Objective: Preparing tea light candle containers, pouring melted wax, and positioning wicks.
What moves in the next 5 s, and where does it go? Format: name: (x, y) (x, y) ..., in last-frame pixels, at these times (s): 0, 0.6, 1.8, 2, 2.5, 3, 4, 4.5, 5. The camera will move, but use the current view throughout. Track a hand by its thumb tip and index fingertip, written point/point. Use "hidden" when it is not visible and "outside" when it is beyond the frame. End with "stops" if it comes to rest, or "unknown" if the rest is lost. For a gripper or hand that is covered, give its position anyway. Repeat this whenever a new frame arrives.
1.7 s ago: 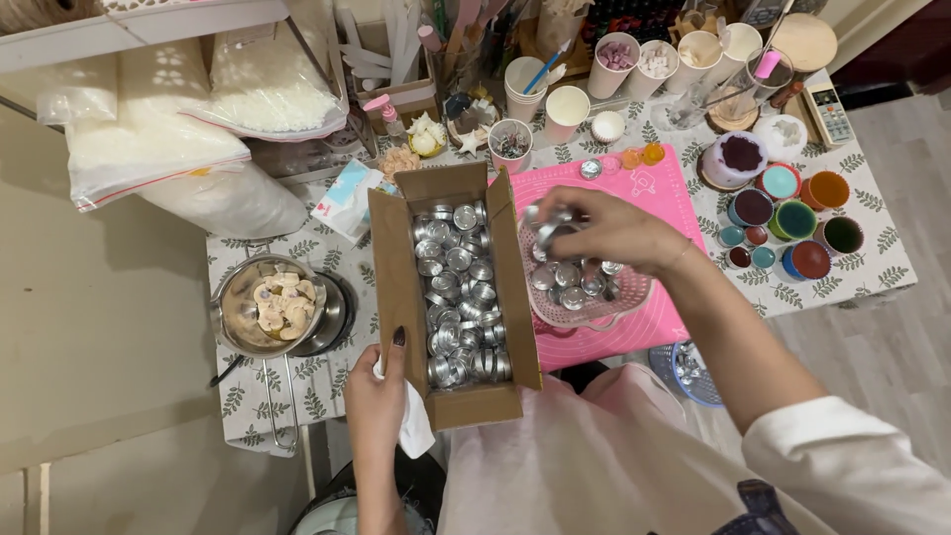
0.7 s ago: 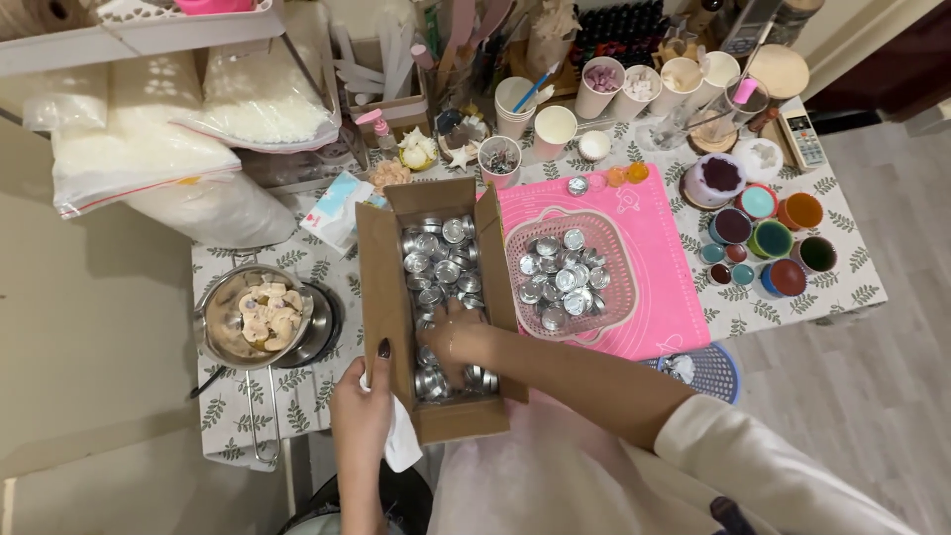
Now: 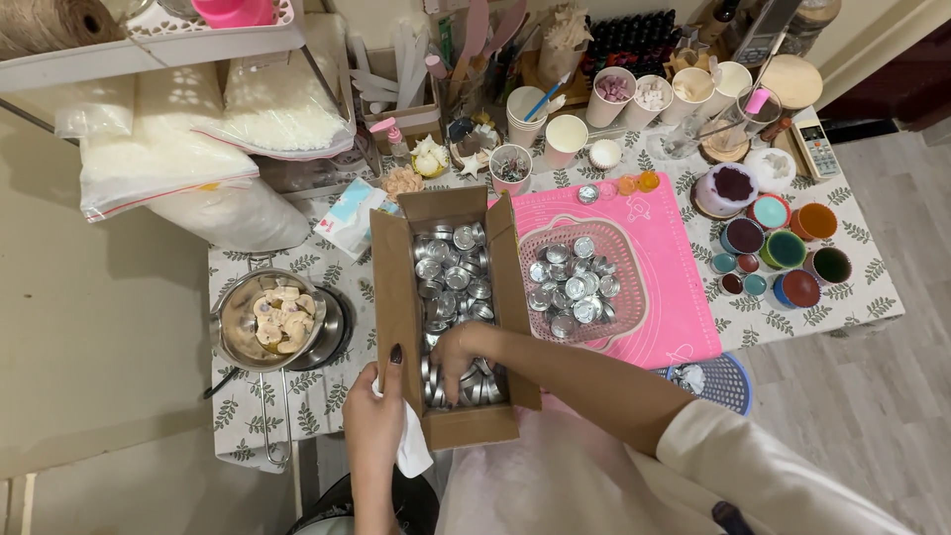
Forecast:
handful of silver tea light cups: hidden hidden hidden hidden (475, 351) (495, 273) hidden hidden hidden
right hand: (459, 407)/(439, 364) (460, 352)/(452, 342) (442, 362)/(433, 320) (456, 396)/(441, 355) (454, 367)/(447, 355) (486, 284)/(474, 276) (462, 385)/(453, 353) (473, 396)/(438, 361) (463, 363)/(439, 328)

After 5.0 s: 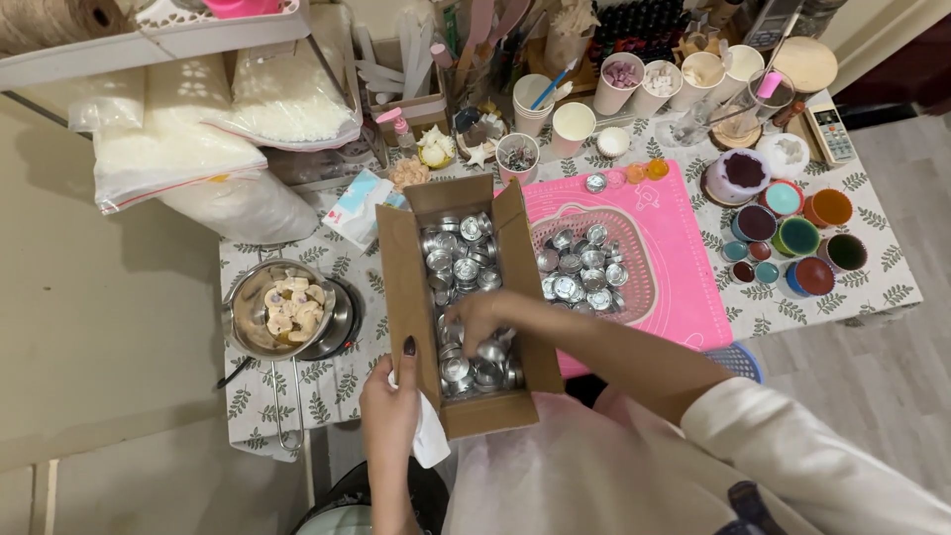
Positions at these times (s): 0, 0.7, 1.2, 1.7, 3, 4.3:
handful of silver tea light cups: (478, 342) (483, 258) (592, 250) hidden hidden hidden
right hand: (476, 356)/(451, 322) (470, 259)/(461, 215) (586, 269)/(583, 233) (453, 332)/(439, 295) (469, 366)/(453, 340) (584, 268)/(579, 256)

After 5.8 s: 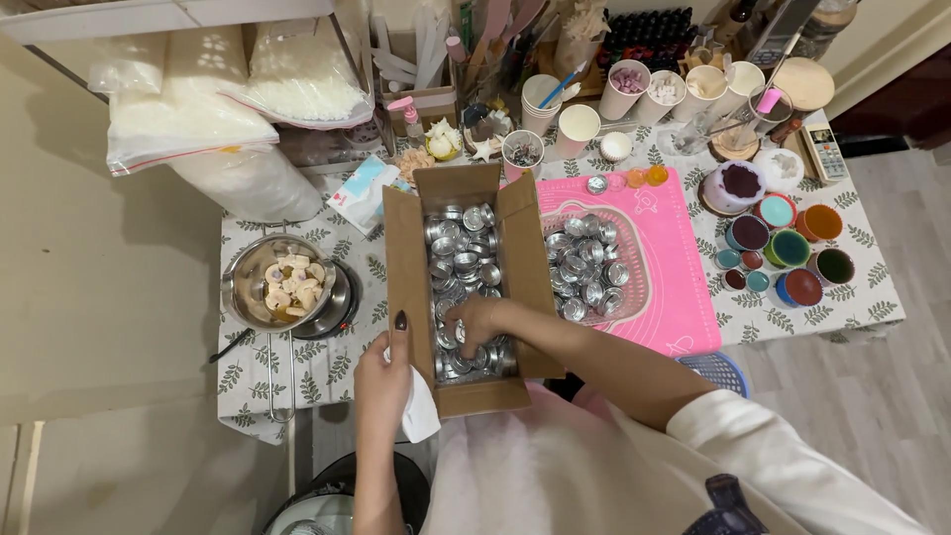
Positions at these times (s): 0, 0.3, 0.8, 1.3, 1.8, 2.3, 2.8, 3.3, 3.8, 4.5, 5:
handful of silver tea light cups: hidden hidden hidden (454, 337) (471, 320) (612, 245) hidden hidden hidden hidden hidden
handful of silver tea light cups: hidden hidden hidden hidden hidden hidden hidden hidden hidden (470, 349) (566, 239)
right hand: (471, 364)/(451, 335) (477, 376)/(445, 334) (469, 364)/(449, 336) (452, 366)/(441, 336) (459, 339)/(454, 324) (591, 250)/(591, 242) (563, 234)/(562, 218) (455, 371)/(463, 349) (460, 379)/(465, 355) (471, 360)/(464, 348) (554, 258)/(545, 242)

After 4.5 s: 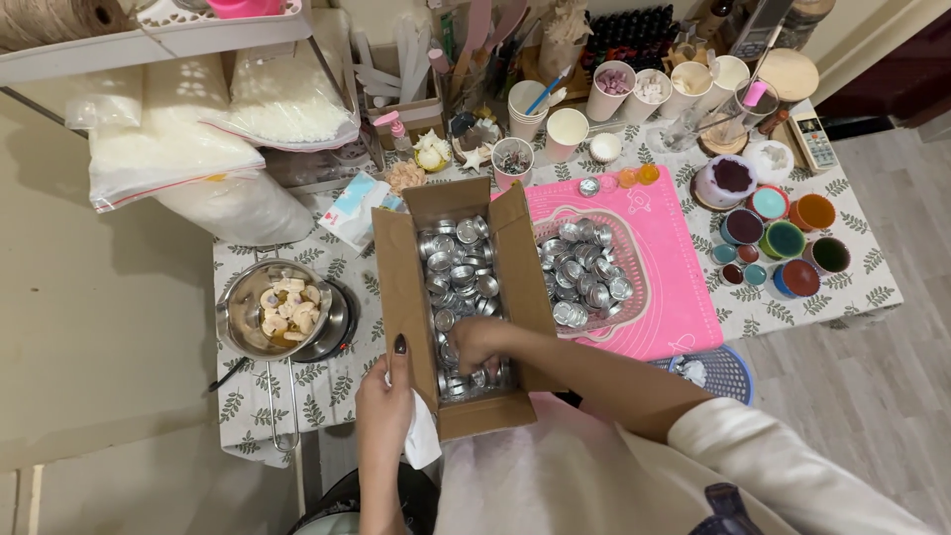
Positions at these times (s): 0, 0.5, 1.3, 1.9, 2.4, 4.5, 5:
cardboard box of tea light cups: (464, 306) (465, 305) (461, 309) (468, 286) (599, 254) hidden hidden
white tissue: (421, 435) (422, 432) (415, 437) (433, 449) (540, 469) (558, 281) (581, 282)
handful of silver tea light cups: (473, 361) (563, 251) hidden hidden hidden hidden hidden
left hand: (400, 347)/(403, 359) (402, 346)/(406, 358) (408, 354)/(408, 368) (412, 353)/(432, 360) (502, 344)/(525, 384) (594, 182)/(570, 220) (614, 183)/(592, 220)
right hand: (474, 373)/(467, 361) (552, 270)/(542, 254) (574, 274)/(568, 272) (564, 330)/(554, 321) (738, 308)/(703, 305) unknown

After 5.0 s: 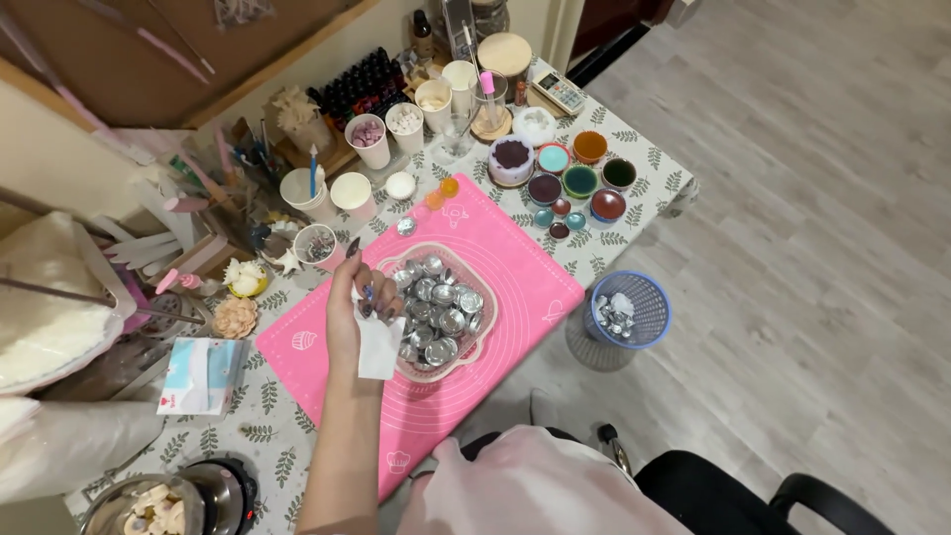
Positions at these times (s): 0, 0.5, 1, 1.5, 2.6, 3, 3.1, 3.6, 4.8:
pink plastic basket: (432, 312) (432, 312) (432, 312) (364, 333) (329, 351) stops
white tissue: (379, 345) (377, 378) (388, 446) (370, 465) hidden hidden hidden hidden hidden
silver tea light cup: hidden hidden hidden hidden hidden hidden (384, 261) (447, 211) (447, 206)
silver tea light cup: hidden hidden hidden hidden hidden hidden hidden (372, 269) (435, 221)
left hand: (353, 253)/(353, 292) (324, 302)/(340, 328) (355, 380)/(340, 359) (340, 395)/(325, 377) (297, 334)/(290, 335) (309, 334)/(304, 332) (309, 335)/(302, 329) (378, 275)/(373, 264) (440, 231)/(434, 216)

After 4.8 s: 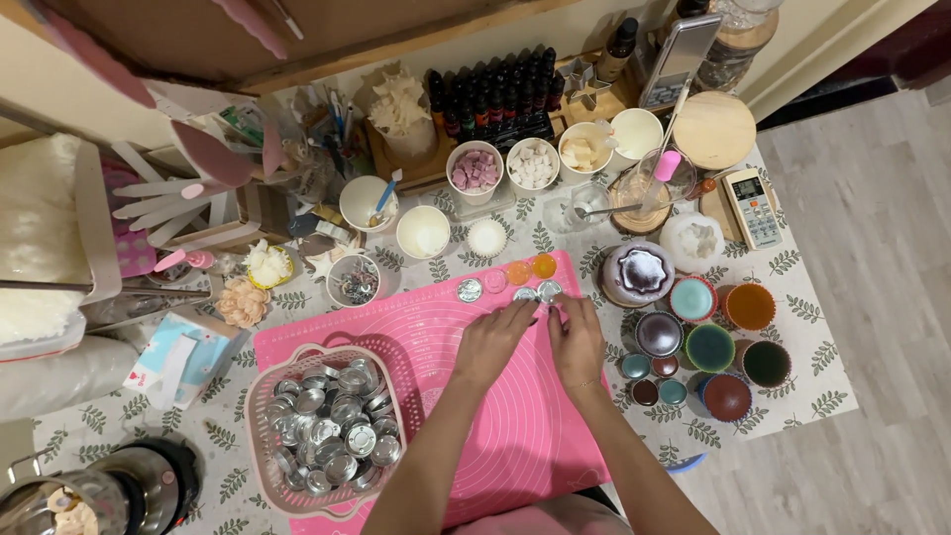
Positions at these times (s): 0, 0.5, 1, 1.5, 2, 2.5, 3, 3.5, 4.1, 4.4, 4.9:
white tissue: hidden hidden hidden hidden (346, 533) (399, 496) (446, 465) (479, 447) (484, 424) (484, 422) (487, 409)
silver tea light cup: hidden hidden hidden hidden (381, 400) (482, 334) (474, 358) (498, 357) (509, 357) (498, 347) (500, 343)
silver tea light cup: hidden hidden hidden hidden hidden hidden (466, 355) (490, 354) (482, 341) (478, 338) (481, 318)
left hand: (524, 324)/(527, 304) (518, 347)/(507, 334) (340, 414)/(337, 387) (343, 405)/(341, 398) (369, 422)/(370, 411) (357, 390)/(342, 373) (453, 368)/(453, 341) (486, 356)/(497, 346) (464, 346)/(469, 349) (467, 345)/(467, 345) (471, 337)/(472, 326)
right hand: (551, 312)/(556, 300) (542, 319)/(555, 308) (389, 395)/(369, 379) (499, 334)/(497, 325) (434, 373)/(431, 349) (486, 334)/(486, 327) (487, 354)/(477, 345) (514, 359)/(502, 353) (518, 351)/(510, 347) (507, 348)/(496, 343) (509, 343)/(496, 331)

